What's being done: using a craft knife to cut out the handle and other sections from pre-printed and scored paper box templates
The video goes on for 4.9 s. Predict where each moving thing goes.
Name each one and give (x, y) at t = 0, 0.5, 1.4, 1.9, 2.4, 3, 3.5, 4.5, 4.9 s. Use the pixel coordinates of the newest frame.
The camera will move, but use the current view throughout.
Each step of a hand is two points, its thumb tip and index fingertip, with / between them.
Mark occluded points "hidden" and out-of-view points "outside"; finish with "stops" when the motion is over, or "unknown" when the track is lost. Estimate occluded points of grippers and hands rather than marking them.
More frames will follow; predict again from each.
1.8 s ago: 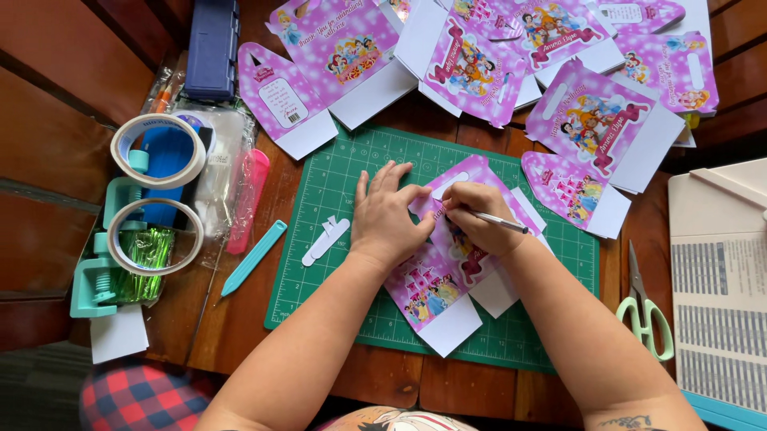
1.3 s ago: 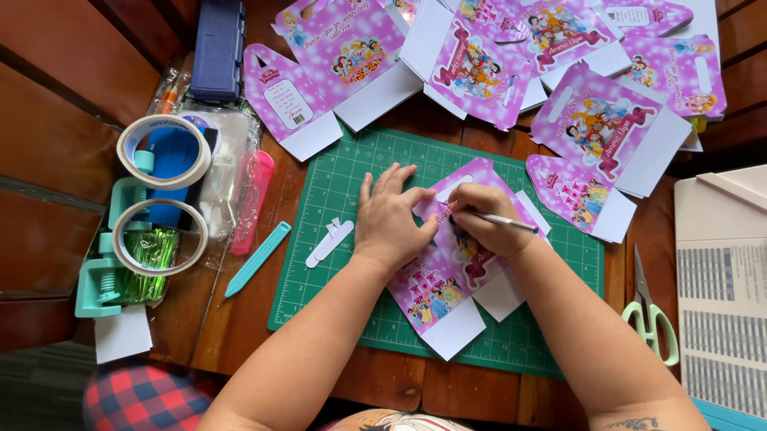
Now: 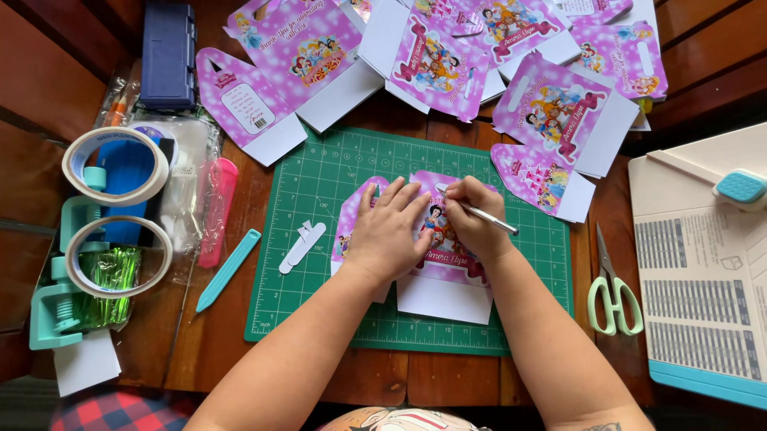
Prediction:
silver craft knife: (482, 215) (479, 217) (480, 218) (483, 219) (489, 213) (492, 213) (495, 214) (544, 227) (546, 233)
left hand: (431, 233)/(430, 197) (431, 234)/(429, 195) (430, 235)/(429, 195) (430, 235)/(429, 195) (430, 235)/(429, 195) (429, 234)/(429, 194) (429, 235)/(429, 195) (433, 233)/(429, 178) (442, 199)/(439, 179)
right hand: (450, 200)/(449, 196) (446, 201)/(445, 200) (446, 202)/(446, 202) (448, 203)/(448, 204) (451, 201)/(454, 204) (450, 203)/(453, 206) (453, 203)/(459, 206) (506, 203)/(517, 205) (508, 207)/(514, 208)

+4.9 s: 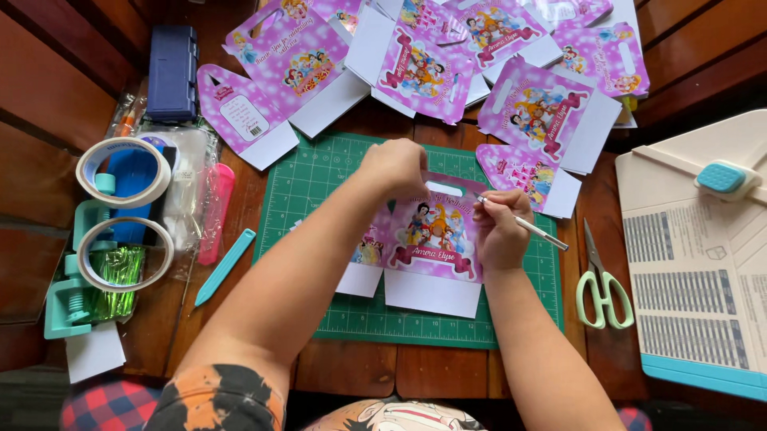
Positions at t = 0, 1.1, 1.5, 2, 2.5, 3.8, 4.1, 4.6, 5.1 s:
silver craft knife: (525, 225) (520, 218) (516, 218) (522, 218) (573, 245) (524, 92) (476, 115) (576, 193) (572, 195)
pink princess box template: (413, 239) (412, 239) (410, 240) (408, 237) (417, 231) outside (413, 49) stops
white paper handle cutout strip: (443, 188) (382, 124) (292, 236) stops
left hand: (427, 196)/(424, 178) (367, 136)/(371, 127) (275, 247)/(273, 248) (379, 243)/(360, 174) (386, 194)/(389, 168) (377, 212)/(371, 188) (376, 211)/(366, 184) (379, 211)/(373, 188) (380, 212)/(376, 191)
right hand: (488, 201)/(494, 203) (485, 200)/(490, 200) (480, 202)/(488, 201) (485, 202)/(491, 200) (549, 207)/(559, 209) (504, 54)/(518, 66) (460, 91)/(475, 105) (554, 183)/(580, 192) (547, 196)/(579, 193)

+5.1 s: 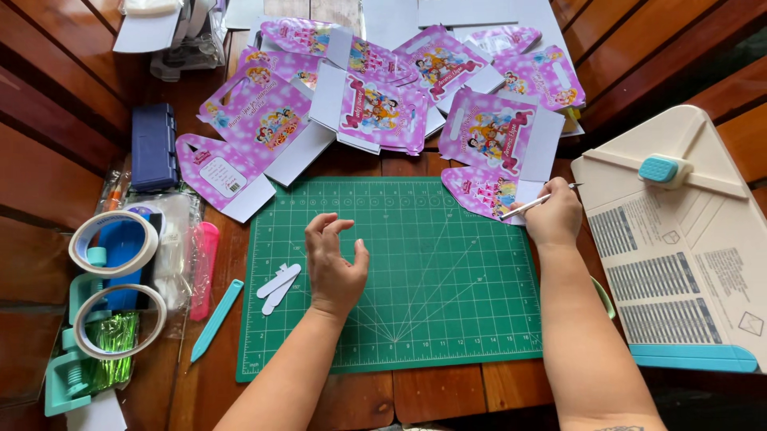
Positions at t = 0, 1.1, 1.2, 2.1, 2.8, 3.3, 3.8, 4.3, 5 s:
silver craft knife: (537, 202) (462, 297) (457, 297) (509, 254) (414, 241) (404, 242) (410, 243) (402, 254) (400, 245)
pink princess box template: (495, 153) (411, 223) (410, 226) stops
left hand: (358, 245)/(351, 226) (367, 269)/(357, 245) (367, 270)/(359, 243) (372, 286)/(362, 253) (367, 276)/(352, 253) (355, 264)/(347, 249) stops
right hand: (514, 206)/(542, 200) (441, 277)/(465, 288) (434, 280)/(462, 287) (488, 238)/(477, 231) (372, 245)/(378, 240) (373, 228)/(376, 228) (375, 243)/(370, 243) (369, 247)/(366, 243) (364, 242)/(369, 237)

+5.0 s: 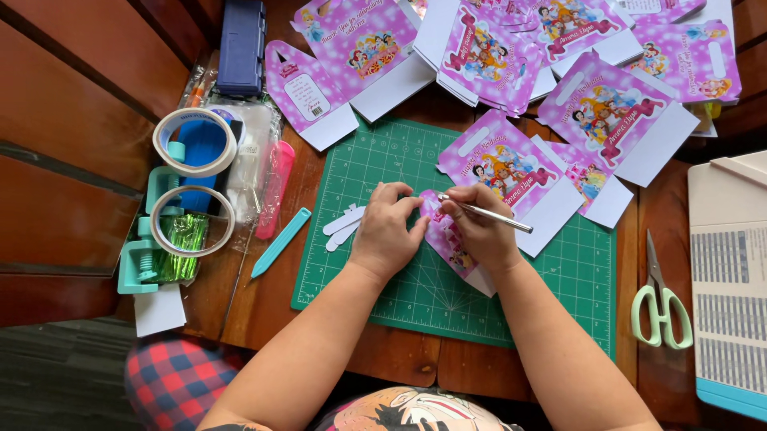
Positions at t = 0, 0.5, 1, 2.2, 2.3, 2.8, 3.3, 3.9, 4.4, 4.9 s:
silver craft knife: (485, 213) (480, 223) (483, 224) (477, 233) (477, 233) (475, 235) stops
right hand: (447, 201)/(453, 196) (441, 210)/(445, 206) (448, 210)/(445, 209) (441, 215)/(440, 216) (441, 215)/(440, 216) (441, 214)/(441, 217) (442, 213)/(443, 218) (441, 211)/(445, 221) stops

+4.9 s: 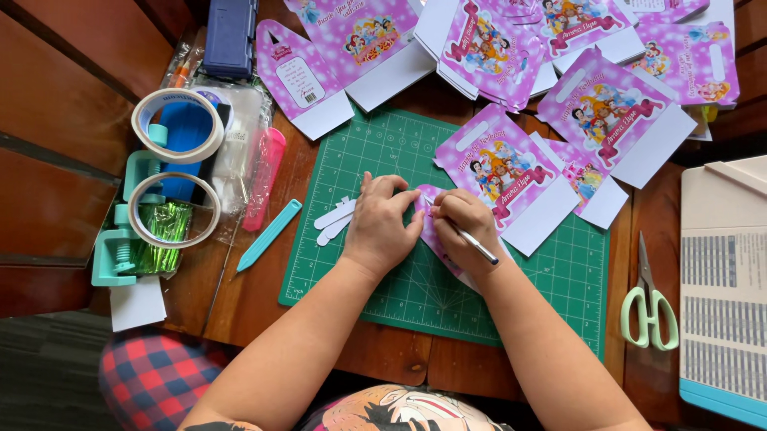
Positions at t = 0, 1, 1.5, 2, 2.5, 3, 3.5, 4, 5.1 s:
silver craft knife: (467, 237) (471, 242) (472, 242) (472, 242) (521, 213) (534, 221) (542, 201) (536, 189) (507, 255)
pink princess box template: (490, 189) (490, 190) (490, 189) (491, 190) (491, 189) (483, 213) (478, 165) (468, 158) (472, 157)
left hand: (422, 213)/(418, 194) (421, 211)/(417, 193) (421, 211)/(416, 194) (421, 211)/(416, 194) (424, 207)/(423, 192) (461, 158)/(459, 150) (430, 148)/(437, 129) (451, 214)/(454, 201) (454, 214)/(458, 202)
right hand: (437, 213)/(440, 221) (438, 216)/(441, 226) (441, 218)/(443, 226) (444, 220)/(444, 226) (486, 212)/(484, 207) (522, 237)/(513, 231) (504, 204)/(503, 198) (493, 188)/(491, 181) (472, 229)/(473, 232)

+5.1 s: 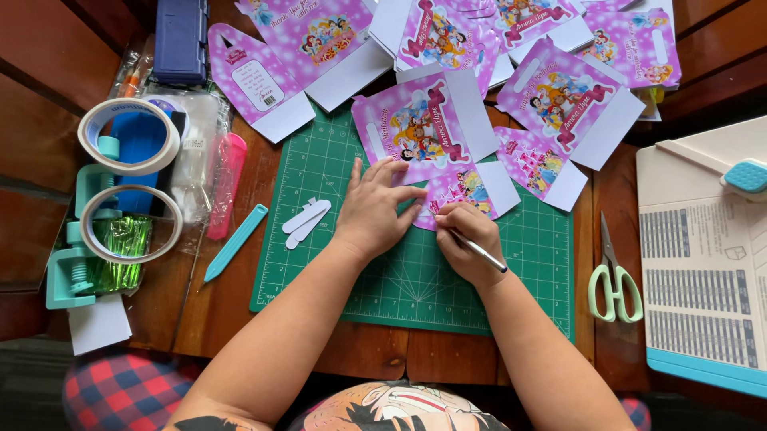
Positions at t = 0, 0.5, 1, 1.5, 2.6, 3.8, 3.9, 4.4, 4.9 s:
silver craft knife: (473, 247) (472, 248) (469, 250) (468, 253) (470, 257) (522, 215) (523, 215) (515, 189) (526, 164)
pink princess box template: (434, 152) (433, 153) (434, 152) (434, 153) (434, 154) (439, 153) (442, 153) (410, 180) (413, 174)
left hand: (421, 209)/(424, 198) (421, 209)/(424, 197) (421, 209)/(424, 197) (420, 209)/(423, 197) (420, 209)/(422, 198) (382, 111)/(373, 85) (376, 107)/(377, 82) (337, 190)/(346, 179) (400, 202)/(403, 181)
right hand: (439, 224)/(439, 226) (440, 222)/(441, 228) (438, 221)/(443, 231) (437, 225)/(443, 233) (438, 226)/(444, 237) (486, 195)/(492, 190) (488, 195)/(493, 190) (482, 177)/(483, 170) (494, 155)/(492, 147)

